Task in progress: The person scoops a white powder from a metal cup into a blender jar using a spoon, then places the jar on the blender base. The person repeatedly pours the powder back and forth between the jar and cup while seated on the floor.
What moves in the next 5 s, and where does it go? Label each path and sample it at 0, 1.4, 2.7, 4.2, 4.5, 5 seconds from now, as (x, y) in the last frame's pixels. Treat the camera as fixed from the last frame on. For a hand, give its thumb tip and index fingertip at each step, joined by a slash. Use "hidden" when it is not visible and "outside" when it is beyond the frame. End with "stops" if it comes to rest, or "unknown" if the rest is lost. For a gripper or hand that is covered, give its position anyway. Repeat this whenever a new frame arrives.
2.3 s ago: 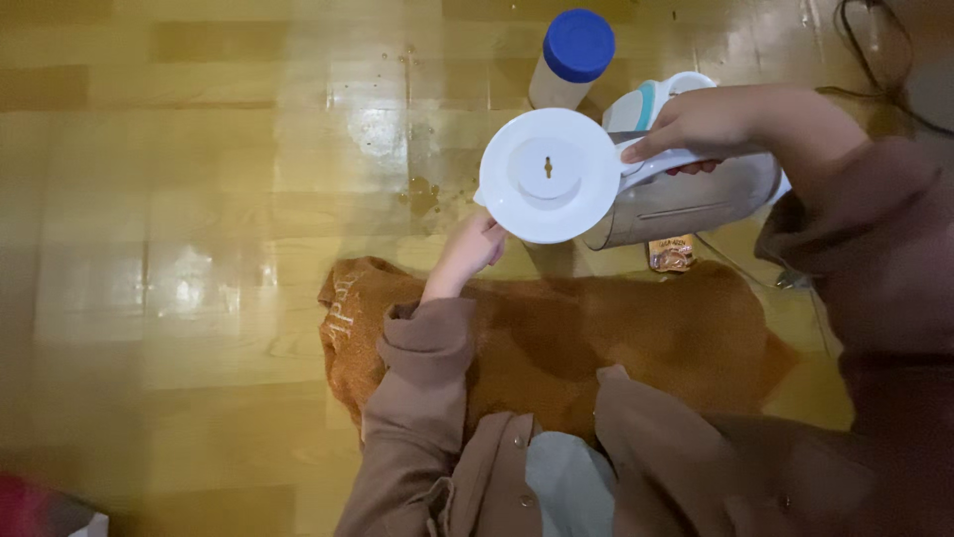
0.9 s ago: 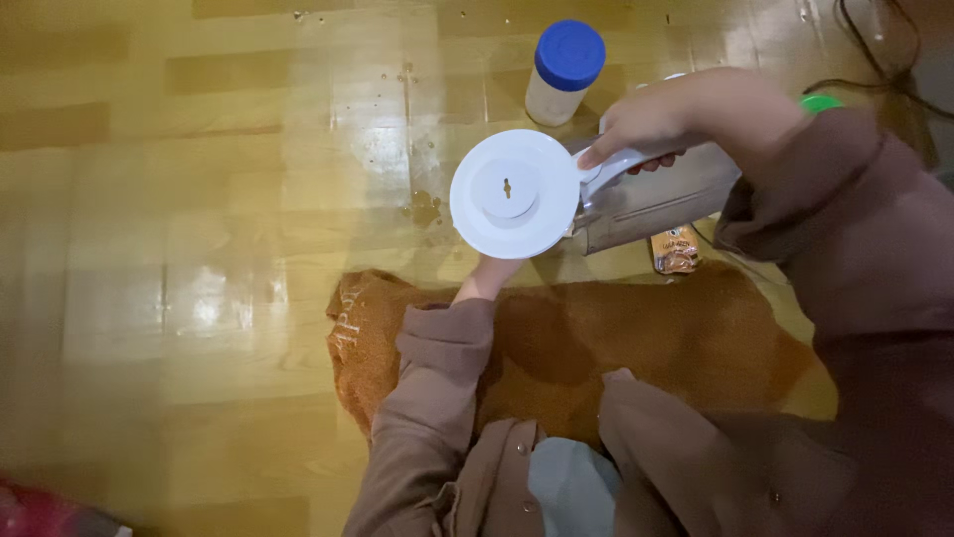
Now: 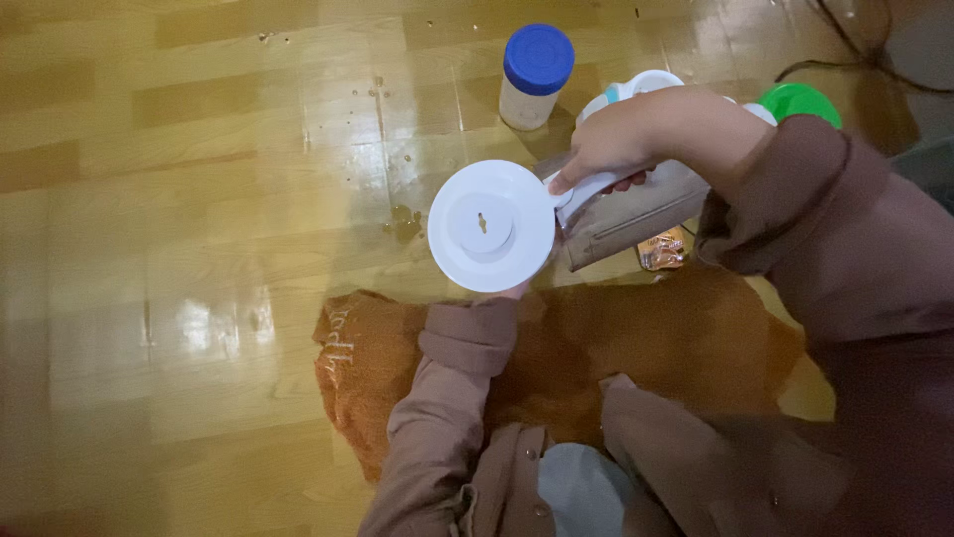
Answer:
left hand: (540, 213)/(532, 188) (495, 216)/(489, 197) (532, 219)/(528, 200) (534, 208)/(530, 187) (540, 225)/(536, 204) (539, 227)/(535, 205)
right hand: (553, 193)/(620, 192) (557, 185)/(625, 189) (542, 199)/(608, 204) (555, 187)/(624, 192) (546, 206)/(617, 210) (540, 207)/(612, 213)

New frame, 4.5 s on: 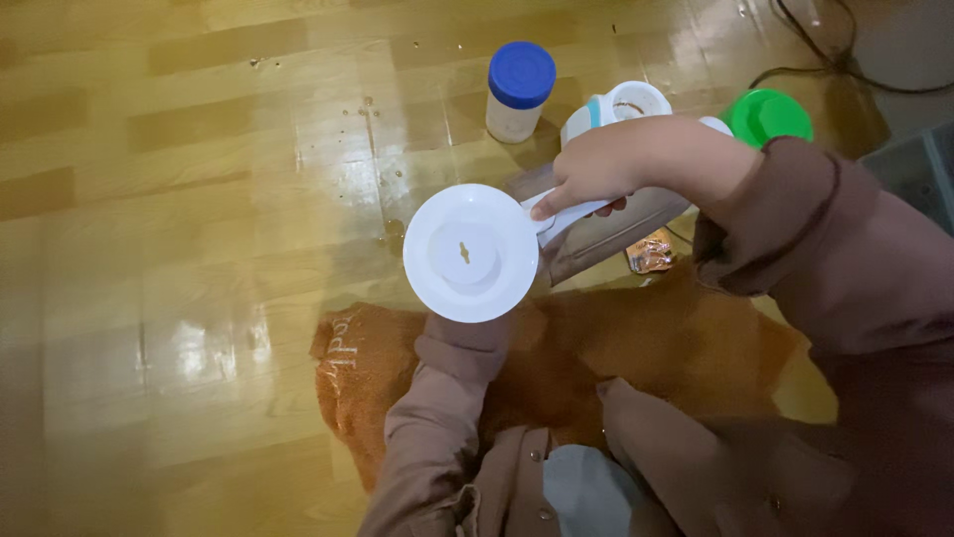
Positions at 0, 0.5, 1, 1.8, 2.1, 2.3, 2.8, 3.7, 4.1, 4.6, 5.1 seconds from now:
clear blender jar with white hinged lid: (581, 224) (578, 225) (580, 226) (584, 222) (591, 212) (595, 212) (601, 208) (603, 208) (605, 209) (606, 211) (601, 215)
left hand: (533, 233)/(528, 213) (532, 235)/(528, 214) (530, 236)/(524, 213) (526, 226)/(520, 203) (530, 216)/(525, 193) (505, 221)/(501, 201) (504, 228)/(497, 202) (485, 234)/(482, 210) (498, 223)/(498, 209) (473, 224)/(472, 212) (488, 224)/(490, 211)
right hand: (536, 215)/(606, 216) (531, 216)/(601, 220) (531, 219)/(599, 222) (536, 215)/(608, 217) (547, 205)/(618, 204) (552, 204)/(624, 203) (555, 197)/(627, 200) (557, 202)/(632, 204) (559, 200)/(633, 204) (562, 206)/(633, 210) (557, 209)/(632, 211)

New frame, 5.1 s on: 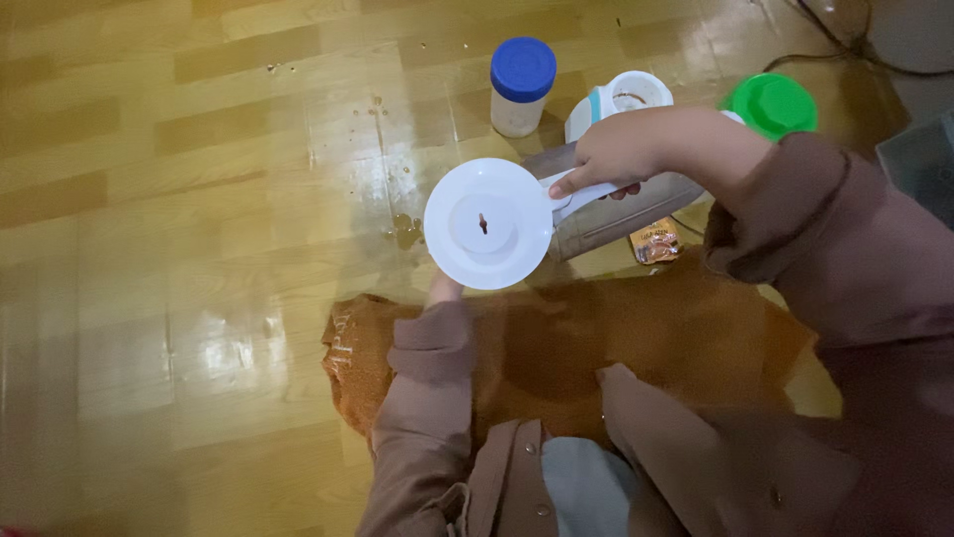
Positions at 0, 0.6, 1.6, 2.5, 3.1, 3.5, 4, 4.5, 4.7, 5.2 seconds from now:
clear blender jar with white hinged lid: (598, 203) (601, 200) (584, 207) (598, 199) (605, 193) (605, 201) (629, 201) (628, 205) (636, 215) (686, 239)
metal spoon: hidden hidden hidden hidden hidden hidden hidden (515, 225) (519, 223) (537, 215)
left hand: (491, 218)/(493, 205) (490, 216)/(489, 201) (530, 223)/(530, 209) (519, 210)/(522, 199) (471, 221)/(472, 212) (480, 219)/(484, 204) (472, 230)/(474, 230) (500, 222)/(488, 226) (492, 214)/(489, 219) (513, 214)/(516, 222)
right hand: (554, 197)/(628, 198) (556, 197)/(630, 198) (541, 207)/(610, 208) (557, 196)/(633, 198) (565, 190)/(635, 195) (563, 196)/(638, 203) (626, 173)/(656, 197) (710, 205)/(696, 224) (725, 231)/(706, 247) (751, 275)/(723, 250)

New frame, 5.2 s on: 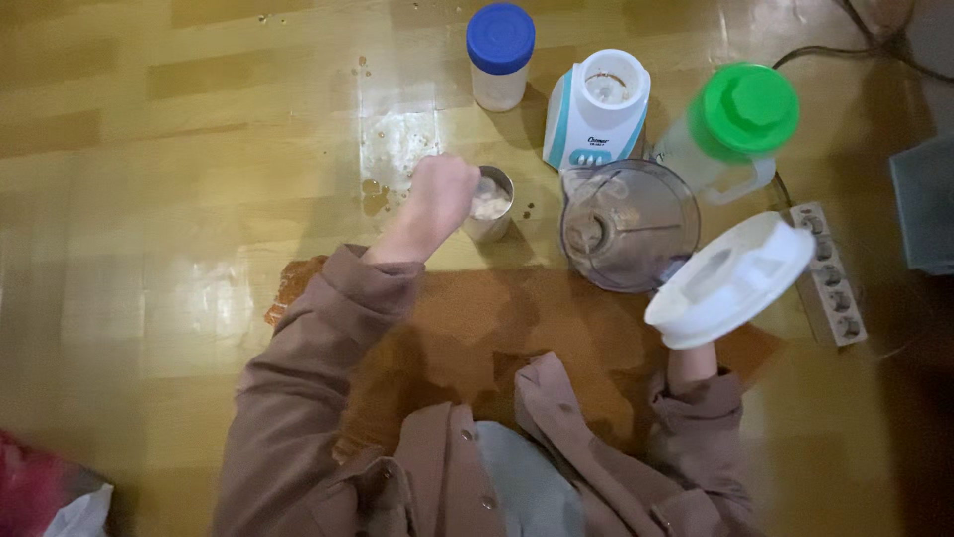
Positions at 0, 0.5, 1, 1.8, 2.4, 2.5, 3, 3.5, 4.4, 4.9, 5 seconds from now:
clear blender jar with white hinged lid: (641, 233) (640, 241) (630, 227) (604, 175) (535, 171) (525, 171) (500, 173) (506, 182) (509, 169) (518, 162) (517, 160)
metal spoon: (483, 191) (472, 180) (552, 210) hidden hidden hidden hidden hidden hidden hidden hidden
left hand: (458, 188)/(459, 197) (447, 164)/(438, 179) (507, 216)/(507, 198) unknown
right hand: (699, 278)/(680, 249) (702, 299)/(679, 274) (714, 261)/(684, 244) (600, 128)/(639, 147) (493, 140)/(559, 145) (481, 141)/(550, 145) (442, 156)/(509, 157) (451, 174)/(515, 168) (453, 155)/(522, 153) (467, 147)/(533, 147) (460, 147)/(527, 148)

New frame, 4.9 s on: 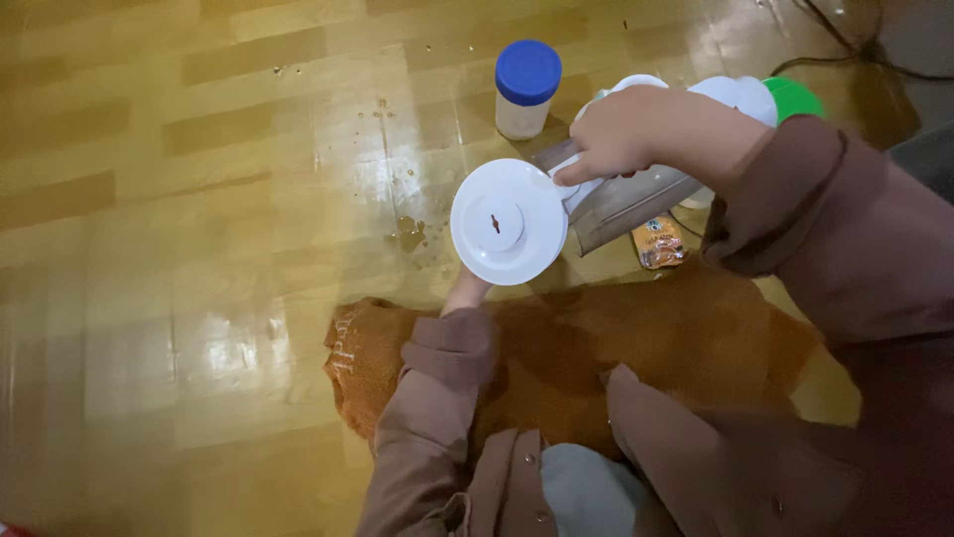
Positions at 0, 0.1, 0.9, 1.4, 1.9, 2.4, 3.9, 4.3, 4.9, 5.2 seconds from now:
clear blender jar with white hinged lid: (614, 191) (613, 189) (604, 176) (596, 191) (589, 183) (588, 183) (601, 195) (594, 200) (610, 200) (613, 196)
right hand: (561, 181)/(626, 176) (556, 182)/(619, 177) (552, 175)/(605, 162) (545, 194)/(575, 172) (547, 209)/(588, 193) (544, 203)/(591, 188) (559, 187)/(616, 190) (554, 192)/(606, 195) (567, 192)/(616, 194) (571, 185)/(617, 188)

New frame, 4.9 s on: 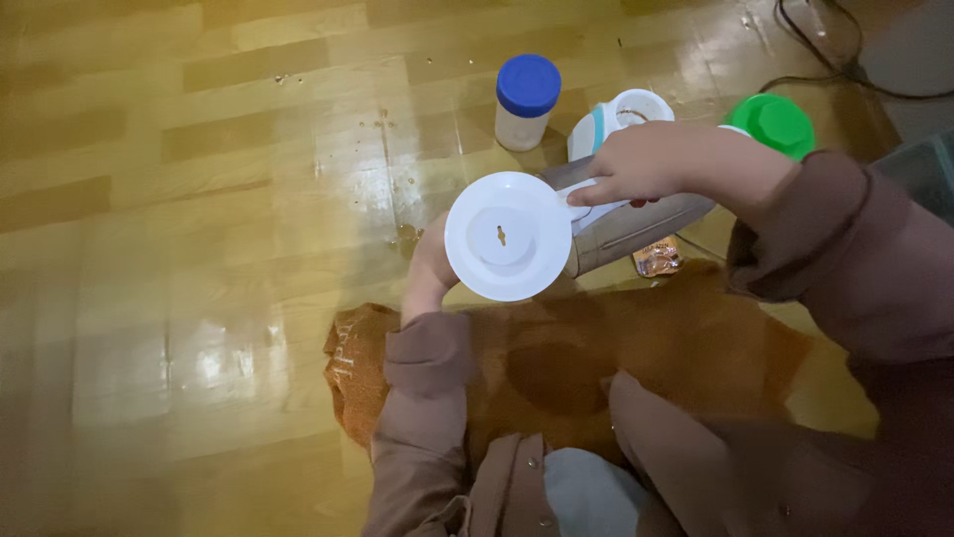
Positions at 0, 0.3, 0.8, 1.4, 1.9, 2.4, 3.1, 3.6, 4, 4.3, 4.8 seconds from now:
clear blender jar with white hinged lid: (614, 213) (617, 209) (602, 220) (592, 220) (590, 228) (590, 218) (600, 211) (595, 205) stops
left hand: (485, 238)/(477, 216) (480, 243)/(477, 216) (533, 238)/(532, 217) (537, 244)/(534, 222) (537, 244)/(533, 222) (539, 246)/(534, 223) (525, 243)/(519, 218) (485, 247)/(474, 225) unknown
right hand: (572, 205)/(619, 207) (576, 199)/(620, 202) (564, 208)/(618, 211) (560, 216)/(590, 212) (558, 219)/(600, 215) (556, 217)/(603, 205) (567, 210)/(608, 201) (555, 203)/(608, 204) (548, 202)/(610, 202) (543, 197)/(603, 197) (549, 205)/(609, 199)

